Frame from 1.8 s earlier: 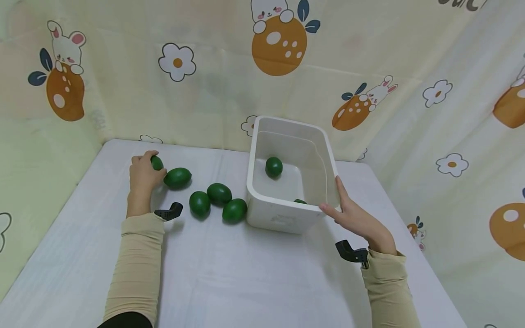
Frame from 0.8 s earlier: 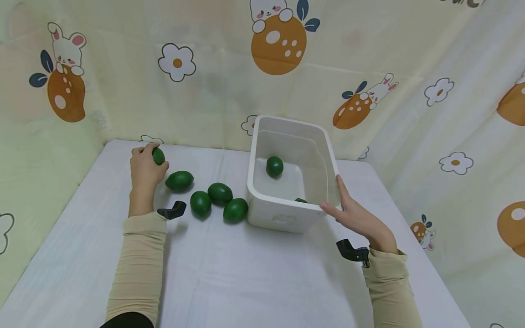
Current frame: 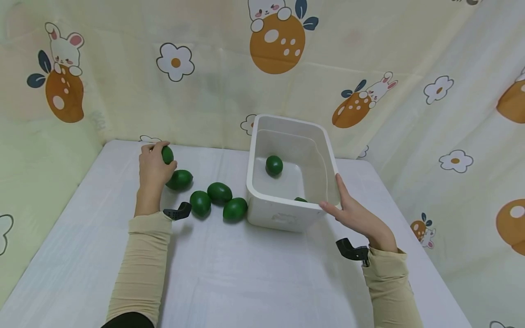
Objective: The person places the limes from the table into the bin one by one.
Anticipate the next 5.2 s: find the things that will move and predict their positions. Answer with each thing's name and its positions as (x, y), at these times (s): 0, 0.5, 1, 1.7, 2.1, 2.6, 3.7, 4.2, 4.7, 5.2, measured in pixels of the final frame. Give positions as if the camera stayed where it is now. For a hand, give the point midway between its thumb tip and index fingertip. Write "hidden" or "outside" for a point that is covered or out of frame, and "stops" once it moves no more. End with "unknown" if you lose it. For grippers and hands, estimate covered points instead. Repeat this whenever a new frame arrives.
green lime: (165, 155) (167, 154) (168, 152) (168, 151) (169, 150) (171, 150) (171, 147) (172, 146) (181, 145) (185, 145)

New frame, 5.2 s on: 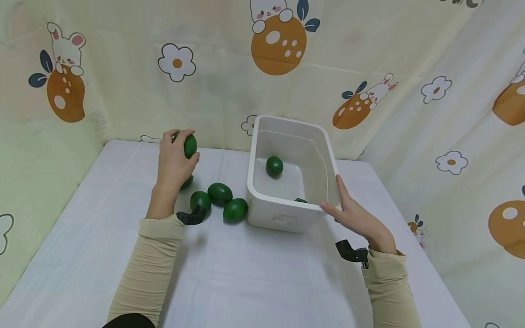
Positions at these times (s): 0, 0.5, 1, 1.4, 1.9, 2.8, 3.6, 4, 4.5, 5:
green lime: (186, 145) (189, 144) (190, 144) (192, 143) (194, 140) (206, 143) (214, 144) (222, 147) (236, 152) (254, 163)
left hand: (207, 142) (210, 141) (211, 140) (213, 140) (216, 139) (229, 141) (238, 143) (246, 146) (259, 153) (276, 164)

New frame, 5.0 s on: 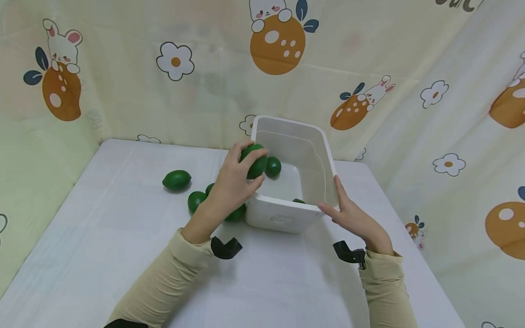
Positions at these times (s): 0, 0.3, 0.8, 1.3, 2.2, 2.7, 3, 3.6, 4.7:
green lime: (253, 161) (267, 171) (273, 174) (266, 171) stops
green lime: (176, 179) (176, 179) (176, 179) (176, 179) (179, 177) (180, 176) (180, 175) (181, 170) (187, 159)
left hand: (274, 164) (286, 174) (290, 173) (256, 147) (201, 161) (199, 175) (198, 174) (197, 168) (203, 157)

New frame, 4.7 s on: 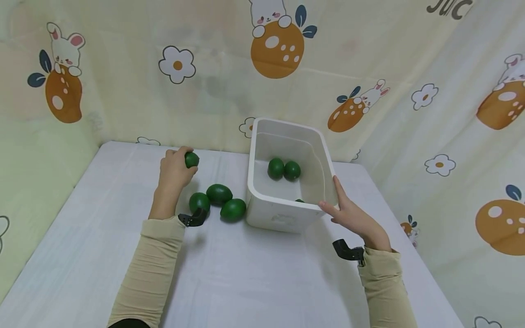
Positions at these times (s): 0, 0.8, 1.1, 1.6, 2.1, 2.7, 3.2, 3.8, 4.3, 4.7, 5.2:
green lime: (189, 160) (196, 159) (200, 158) (207, 157) (215, 158) (221, 157) (225, 157) (232, 152) (243, 154) (266, 162) (273, 175)
left hand: (204, 158) (213, 157) (216, 155) (223, 154) (231, 155) (238, 155) (243, 154) (251, 153) (263, 157) (283, 169) (281, 171)

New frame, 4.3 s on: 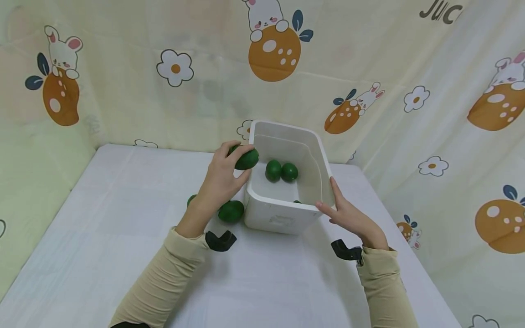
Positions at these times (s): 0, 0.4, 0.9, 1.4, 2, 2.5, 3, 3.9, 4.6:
green lime: (244, 158) (263, 165) (268, 179) stops
green lime: (219, 196) (219, 196) (219, 196) (219, 196) (219, 196) (222, 194) (223, 192) (221, 176) (221, 170)
left hand: (262, 159) (281, 171) (279, 173) (240, 155) (238, 186) (237, 194) (236, 196) (234, 178) (235, 172)

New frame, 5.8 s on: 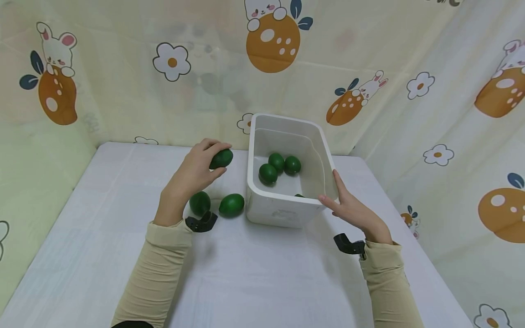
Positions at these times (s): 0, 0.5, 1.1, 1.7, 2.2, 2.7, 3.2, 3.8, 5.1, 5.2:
green lime: (221, 159) (223, 156) (227, 153) (234, 154) (241, 156) (247, 158) (253, 162) (259, 163) (267, 167) (267, 167)
left hand: (238, 159) (241, 156) (245, 152) (252, 154) (260, 157) (264, 157) (267, 163) (274, 164) (280, 168) (280, 168)

